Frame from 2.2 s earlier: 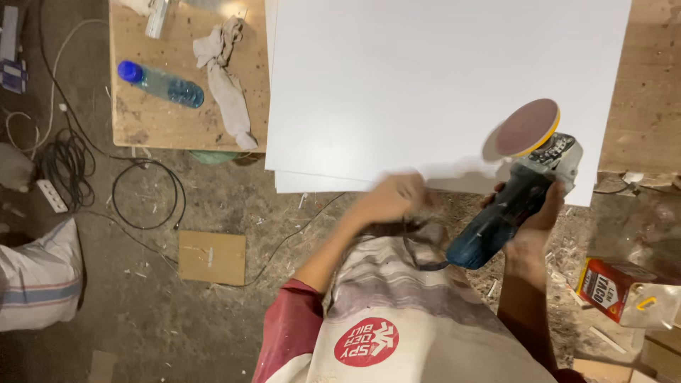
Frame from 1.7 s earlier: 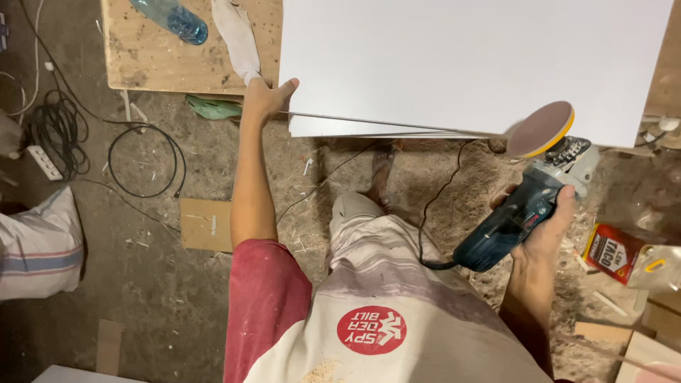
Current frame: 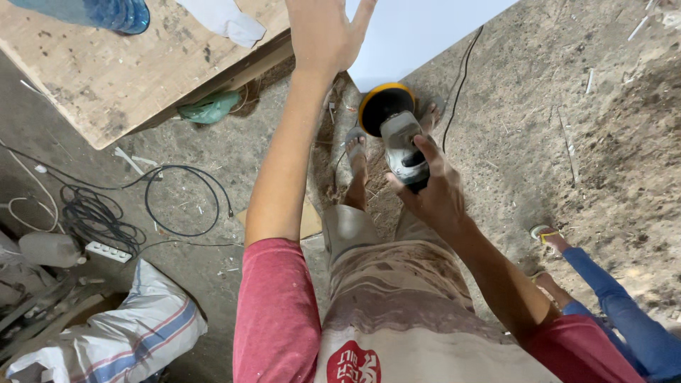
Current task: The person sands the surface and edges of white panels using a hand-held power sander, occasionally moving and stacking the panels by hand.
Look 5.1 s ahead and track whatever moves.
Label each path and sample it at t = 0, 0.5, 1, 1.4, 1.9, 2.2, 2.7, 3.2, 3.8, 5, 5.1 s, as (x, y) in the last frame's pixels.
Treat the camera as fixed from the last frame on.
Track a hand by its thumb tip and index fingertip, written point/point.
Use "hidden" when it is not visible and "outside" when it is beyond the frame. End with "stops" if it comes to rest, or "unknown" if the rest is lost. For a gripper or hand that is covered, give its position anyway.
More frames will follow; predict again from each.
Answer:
angle grinder sander with yellow disc: (402, 144) (401, 141) (395, 136) (478, 94) outside outside outside outside (604, 94) (469, 90) (507, 69)
right hand: (393, 178)/(419, 137) (393, 175)/(422, 134) (388, 170)/(416, 134) (454, 123)/(506, 76) (598, 20)/outside outside outside outside (591, 123)/(637, 65) (446, 127)/(493, 85) (481, 104)/(533, 59)

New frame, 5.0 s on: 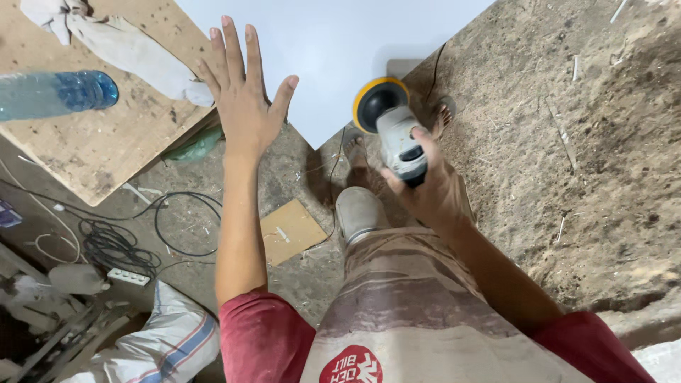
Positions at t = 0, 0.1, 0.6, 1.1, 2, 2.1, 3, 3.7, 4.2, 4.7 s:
angle grinder sander with yellow disc: (400, 140) (430, 120) outside outside outside outside outside outside outside outside
left hand: (299, 78)/(253, 27) (317, 82)/(269, 27) (510, 5)/outside outside outside outside outside outside outside outside
right hand: (386, 174)/(419, 136) (413, 152)/(451, 112) outside outside outside outside outside outside outside outside

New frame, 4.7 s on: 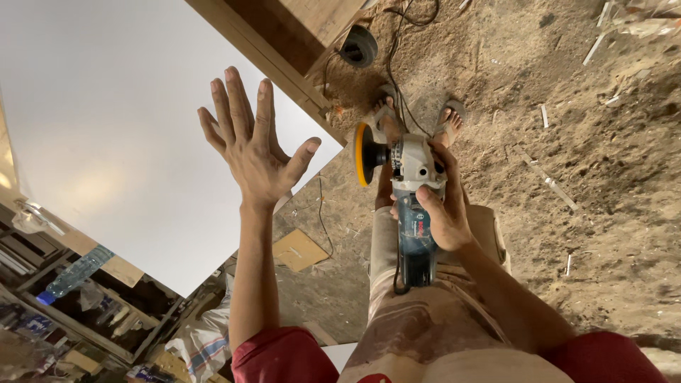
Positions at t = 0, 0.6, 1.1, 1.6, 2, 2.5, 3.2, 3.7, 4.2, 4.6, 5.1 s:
angle grinder sander with yellow disc: (413, 194) (411, 192) (413, 193) (441, 201) (564, 239) (589, 245) (644, 280) (529, 332) (413, 355) (369, 348) (285, 330)
large white panel: (138, 119) (138, 119) (138, 119) (138, 119) (138, 119) (168, 152) (179, 196) (169, 159) (183, 136) (234, 167) (282, 196)
left hand: (317, 141)/(263, 84) (315, 143)/(261, 86) (314, 143)/(261, 86) (316, 134)/(263, 82) (389, 246)/(396, 215) (240, 230)/(253, 226) (197, 359)/(199, 364) (147, 306)/(148, 311) (123, 262)/(130, 256) (199, 282)/(199, 279) (230, 271)/(243, 266)
right hand: (421, 191)/(430, 145) (416, 190)/(426, 145) (418, 190)/(427, 144) (450, 197)/(459, 149) (589, 226)/(621, 178) (636, 246)/(658, 190) outside (563, 363)/(558, 308) (419, 376)/(459, 352) (366, 368)/(379, 323) (289, 340)/(285, 322)

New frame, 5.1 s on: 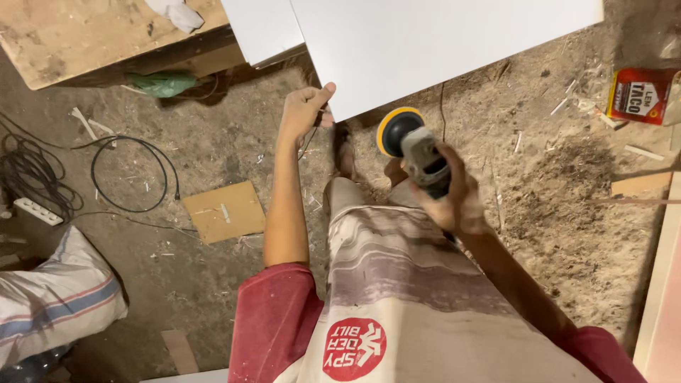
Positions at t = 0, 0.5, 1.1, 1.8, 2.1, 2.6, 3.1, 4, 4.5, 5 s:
angle grinder sander with yellow disc: (421, 157) (365, 152) (358, 153) (452, 125) (517, 100) (606, 72) (577, 126) (359, 151) (375, 141) (523, 95)
large white panel: (426, 37) (402, 55) (398, 55) (391, 33) (383, 8) outside outside (380, 58) (372, 41) outside
left hand: (332, 84)/(330, 98) (334, 80)/(329, 111) (334, 81)/(330, 111) (329, 82)/(329, 101) (320, 86)/(319, 106) (299, 98)/(298, 116) (298, 94)/(297, 110) (329, 80)/(321, 96) (330, 80)/(323, 96) (305, 91)/(302, 107)
right hand: (412, 178)/(444, 137) (355, 182)/(376, 151) (347, 183)/(371, 149) (432, 138)/(477, 110) (496, 107)/(548, 77) (589, 77)/(645, 49) (560, 132)/(615, 110) (345, 177)/(373, 149) (358, 168)/(385, 139) (496, 109)/(545, 82)

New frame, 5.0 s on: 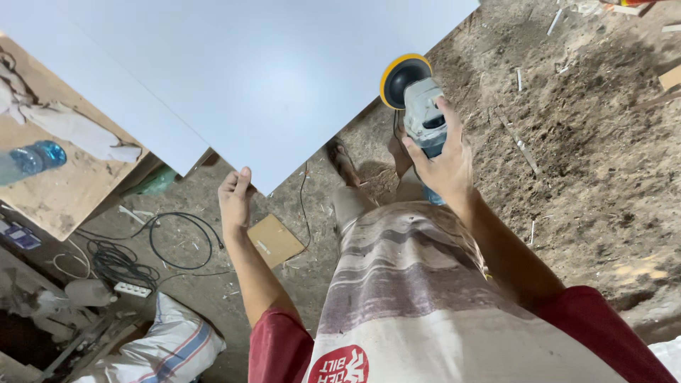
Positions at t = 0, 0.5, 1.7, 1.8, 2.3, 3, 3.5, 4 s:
angle grinder sander with yellow disc: (424, 117) (530, 64) (303, 213) (302, 214) (382, 154) (554, 67) (513, 69) (489, 74)
large white panel: (266, 59) (244, 35) (290, 122) (288, 119) (270, 81) outside stops
left hand: (247, 170)/(251, 182) (237, 179)/(243, 193) (250, 167)/(252, 182) (251, 167)/(254, 180) (251, 166)/(257, 177) (314, 112)/(284, 103) (372, 74)/(410, 2) (375, 68)/outside
right hand: (403, 139)/(440, 97) (502, 84)/(553, 39) (304, 240)/(311, 214) (301, 239)/(310, 212) (365, 175)/(397, 138) (559, 67)/(586, 39) (533, 47)/(527, 37) (492, 64)/(502, 43)

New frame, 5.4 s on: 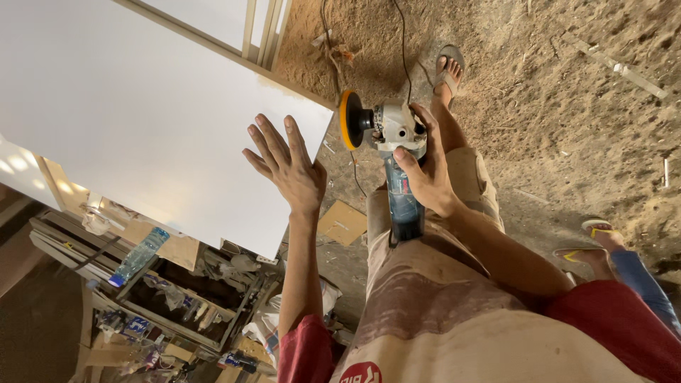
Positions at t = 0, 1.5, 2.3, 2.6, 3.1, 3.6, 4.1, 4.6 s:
angle grinder sander with yellow disc: (398, 154) (467, 146) (471, 214) (492, 220) (449, 217) (381, 290) (326, 285) (261, 283)
large white panel: (154, 117) (154, 117) (170, 168) (141, 187) (168, 219) (181, 121) (217, 153) (244, 202)
left hand: (295, 162)/(286, 115) (325, 182)/(318, 154) (249, 257)/(260, 267) (203, 312)/(216, 319) (184, 348)/(177, 361) (142, 271)/(144, 259) (208, 252)/(215, 256) (213, 247)/(225, 243)
right hand: (396, 153)/(414, 106) (467, 127)/(493, 84) (484, 213)/(491, 179) (520, 223)/(532, 191) (463, 235)/(496, 200) (387, 305)/(406, 285) (316, 291)/(330, 265) (271, 300)/(264, 278)

